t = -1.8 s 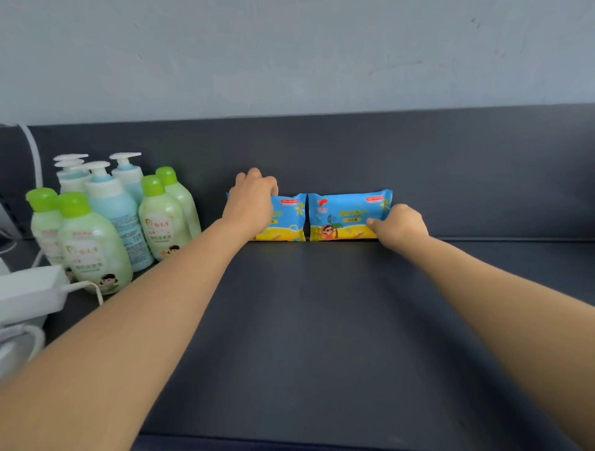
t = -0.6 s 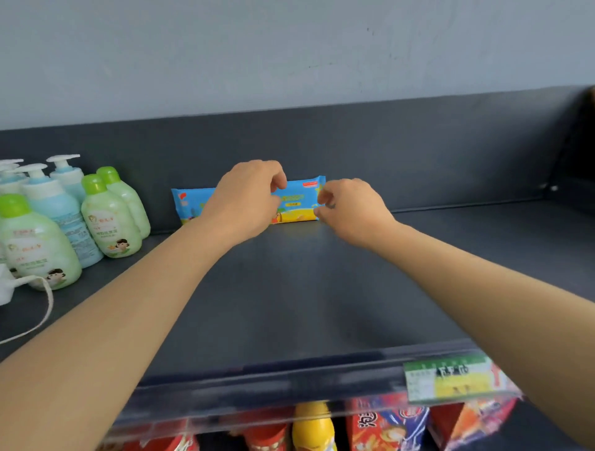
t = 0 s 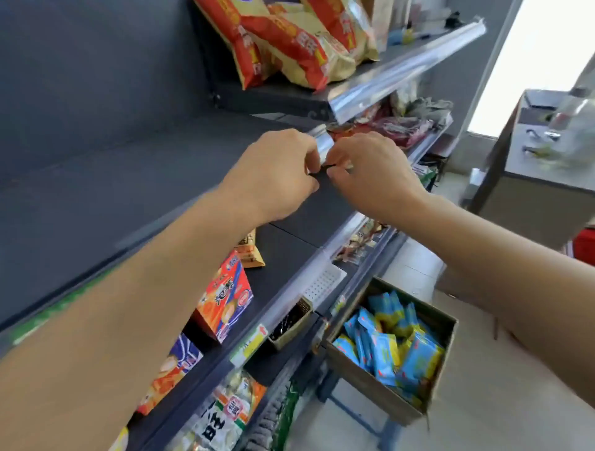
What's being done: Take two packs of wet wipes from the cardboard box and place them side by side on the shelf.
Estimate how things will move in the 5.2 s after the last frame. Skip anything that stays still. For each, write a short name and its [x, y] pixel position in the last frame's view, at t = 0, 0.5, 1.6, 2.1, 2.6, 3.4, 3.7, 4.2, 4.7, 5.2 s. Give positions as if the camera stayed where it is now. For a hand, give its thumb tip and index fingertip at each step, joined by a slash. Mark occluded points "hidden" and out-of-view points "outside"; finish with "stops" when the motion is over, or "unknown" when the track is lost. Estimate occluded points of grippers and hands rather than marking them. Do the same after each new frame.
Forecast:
blue and yellow wet wipes pack: [385, 358] [385, 358] [391, 359] [386, 311] [363, 156] outside outside outside outside outside
blue and yellow wet wipes pack: [420, 361] [420, 361] [419, 367] [422, 314] [382, 169] [102, 98] [124, 110] [119, 131] stops
left hand: [319, 176]/[318, 165] [396, 288]/[397, 288] [383, 353]/[371, 346] [374, 306]/[368, 301] [312, 148]/[311, 154] outside outside outside outside outside
right hand: [334, 163]/[328, 160] [449, 298]/[439, 293] [434, 350]/[412, 335] [437, 297]/[427, 293] [407, 142]/[393, 126] [112, 73]/[101, 56] [126, 86]/[118, 75] [119, 102]/[121, 99] [128, 105]/[146, 94] [102, 98]/[113, 100]

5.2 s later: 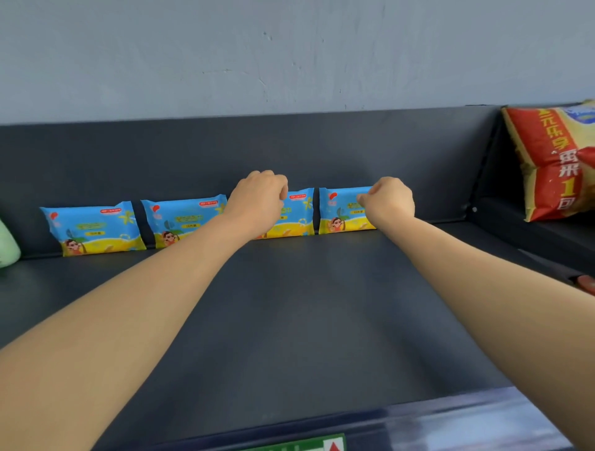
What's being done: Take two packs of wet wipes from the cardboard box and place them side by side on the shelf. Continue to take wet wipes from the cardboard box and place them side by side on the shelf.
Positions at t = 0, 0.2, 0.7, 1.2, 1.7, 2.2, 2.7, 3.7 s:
left hand: [277, 192]/[282, 192] [284, 192]/[294, 193] [480, 259]/[473, 255] outside outside outside outside outside
right hand: [366, 194]/[372, 195] [353, 192]/[353, 191] [512, 246]/[506, 237] outside outside outside outside outside

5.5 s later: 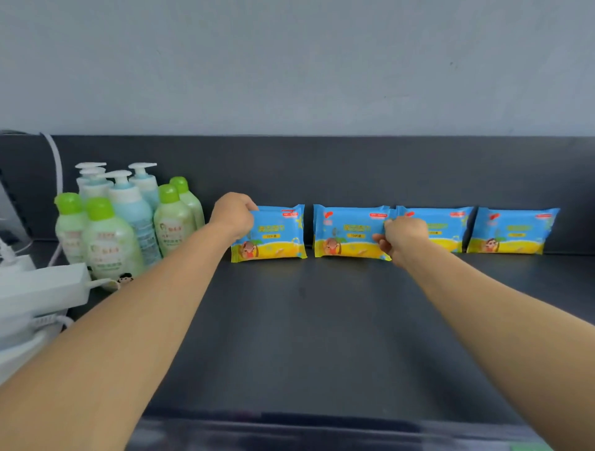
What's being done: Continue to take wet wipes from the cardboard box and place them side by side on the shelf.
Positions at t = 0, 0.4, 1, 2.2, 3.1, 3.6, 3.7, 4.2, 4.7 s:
left hand: [239, 216]/[252, 209] [253, 223]/[242, 203] [248, 222]/[240, 203] outside outside outside outside outside outside

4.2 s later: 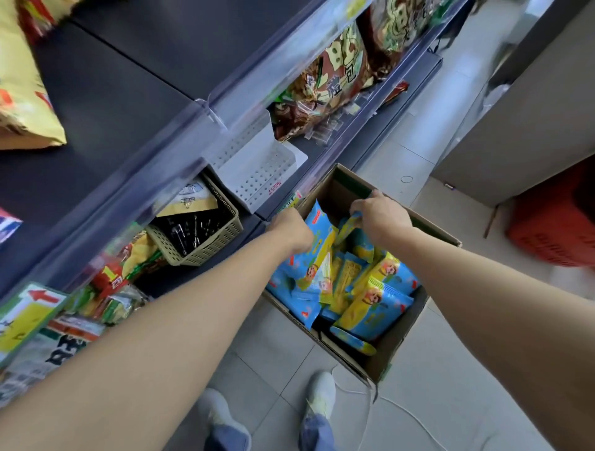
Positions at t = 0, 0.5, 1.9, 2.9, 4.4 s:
blue and yellow wet wipes pack: [311, 244] [262, 124] hidden hidden hidden
blue and yellow wet wipes pack: [350, 226] [401, 104] hidden hidden hidden
left hand: [303, 242]/[291, 231] [247, 108]/[235, 98] unknown
right hand: [361, 218]/[349, 210] [410, 49]/[414, 26] unknown

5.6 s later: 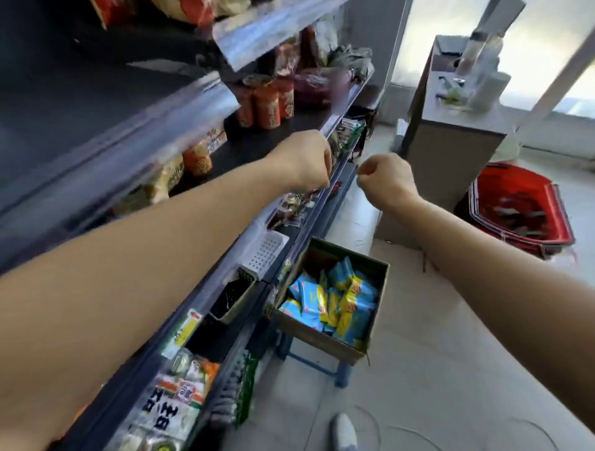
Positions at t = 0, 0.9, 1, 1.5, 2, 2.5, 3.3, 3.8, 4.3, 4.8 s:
blue and yellow wet wipes pack: [312, 300] [312, 300] [317, 300] [315, 300] [309, 242] [259, 116] hidden hidden hidden hidden
blue and yellow wet wipes pack: [361, 293] [361, 293] [358, 289] [358, 294] [350, 238] [320, 118] outside outside outside outside
left hand: [325, 184]/[328, 181] [310, 297]/[309, 298] [311, 299]/[309, 300] [312, 301]/[301, 299] [297, 243]/[303, 244] [238, 105]/[240, 102] unknown
right hand: [366, 174]/[355, 174] [369, 284]/[365, 283] [367, 284]/[363, 281] [360, 290]/[360, 290] [356, 227]/[355, 215] [329, 115]/[328, 90] outside unknown

